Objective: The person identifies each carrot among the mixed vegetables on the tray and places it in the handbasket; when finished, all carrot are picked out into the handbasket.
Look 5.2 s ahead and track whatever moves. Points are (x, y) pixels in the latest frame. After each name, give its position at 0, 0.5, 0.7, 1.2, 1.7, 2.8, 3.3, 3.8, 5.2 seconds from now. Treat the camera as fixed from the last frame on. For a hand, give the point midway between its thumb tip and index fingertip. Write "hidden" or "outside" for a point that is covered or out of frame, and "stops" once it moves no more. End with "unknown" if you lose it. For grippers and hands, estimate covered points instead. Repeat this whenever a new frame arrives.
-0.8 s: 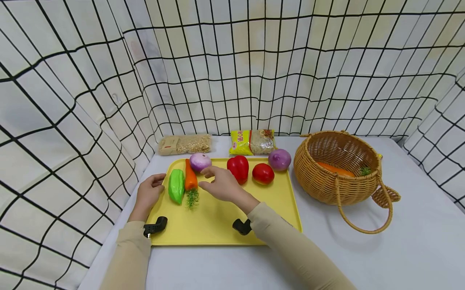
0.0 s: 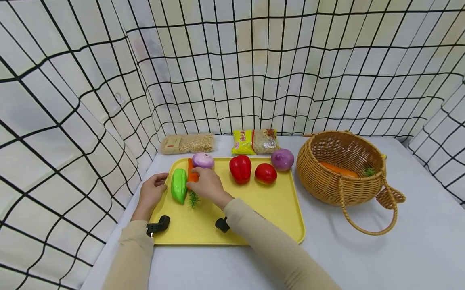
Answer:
orange carrot with green leaves: (193, 174) (193, 174) (194, 176) (201, 179) (215, 183) (246, 159) (282, 142) (307, 136) (343, 148)
right hand: (181, 177) (180, 181) (182, 183) (196, 189) (212, 183) (249, 157) (285, 140) (308, 134) (343, 143)

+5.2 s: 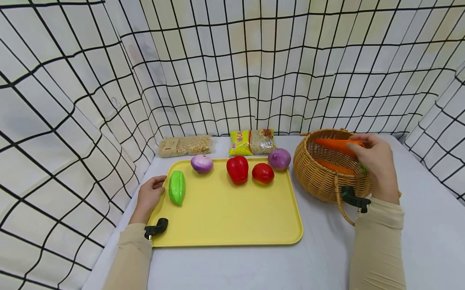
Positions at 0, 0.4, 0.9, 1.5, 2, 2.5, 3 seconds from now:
orange carrot with green leaves: (339, 146) (334, 153) (331, 156) (328, 162) hidden hidden hidden
right hand: (338, 140) (330, 146) (325, 152) (325, 151) (326, 141) (308, 138) (280, 147)

